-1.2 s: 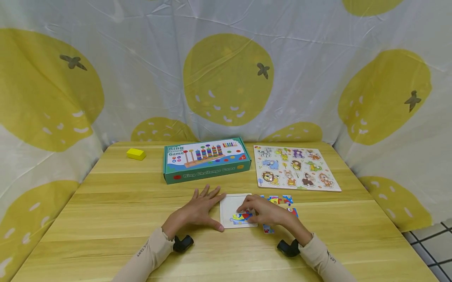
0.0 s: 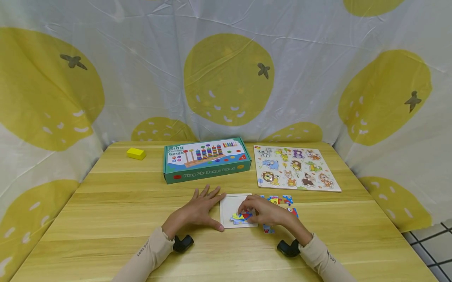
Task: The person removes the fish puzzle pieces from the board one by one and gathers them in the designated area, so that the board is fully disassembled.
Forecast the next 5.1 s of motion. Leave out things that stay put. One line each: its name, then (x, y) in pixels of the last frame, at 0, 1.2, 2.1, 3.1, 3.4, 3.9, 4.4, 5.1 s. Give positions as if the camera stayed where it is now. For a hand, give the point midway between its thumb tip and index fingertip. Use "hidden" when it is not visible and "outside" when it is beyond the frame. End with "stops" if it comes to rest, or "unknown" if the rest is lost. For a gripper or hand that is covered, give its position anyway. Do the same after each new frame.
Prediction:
yellow and blue puzzle piece: (238, 219) (238, 219) (237, 217) (254, 215) (264, 215) (275, 219) (282, 223) (282, 225)
right hand: (238, 219) (238, 220) (237, 218) (254, 215) (264, 216) (276, 219) (282, 224) (282, 225)

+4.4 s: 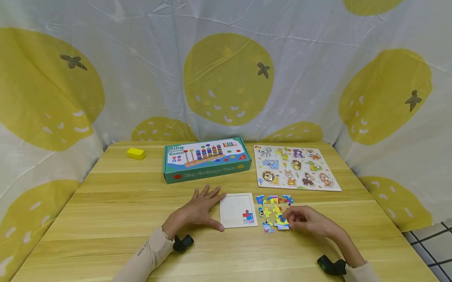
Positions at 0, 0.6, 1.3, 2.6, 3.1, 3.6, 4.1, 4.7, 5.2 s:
right hand: (282, 223) (282, 225) (282, 225) (274, 218) (253, 211) (243, 214) stops

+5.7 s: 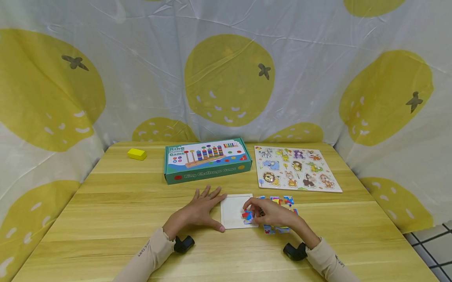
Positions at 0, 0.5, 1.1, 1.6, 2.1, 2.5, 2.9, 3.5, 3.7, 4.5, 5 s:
red and blue puzzle piece: (247, 215) (247, 216) (253, 216) (262, 217) (272, 220) (279, 222) (285, 222) (292, 224) (294, 225) (298, 226) (297, 227)
right hand: (243, 217) (243, 218) (248, 217) (258, 218) (268, 220) (275, 222) (281, 223) (288, 225) (290, 225) (294, 226) (295, 226)

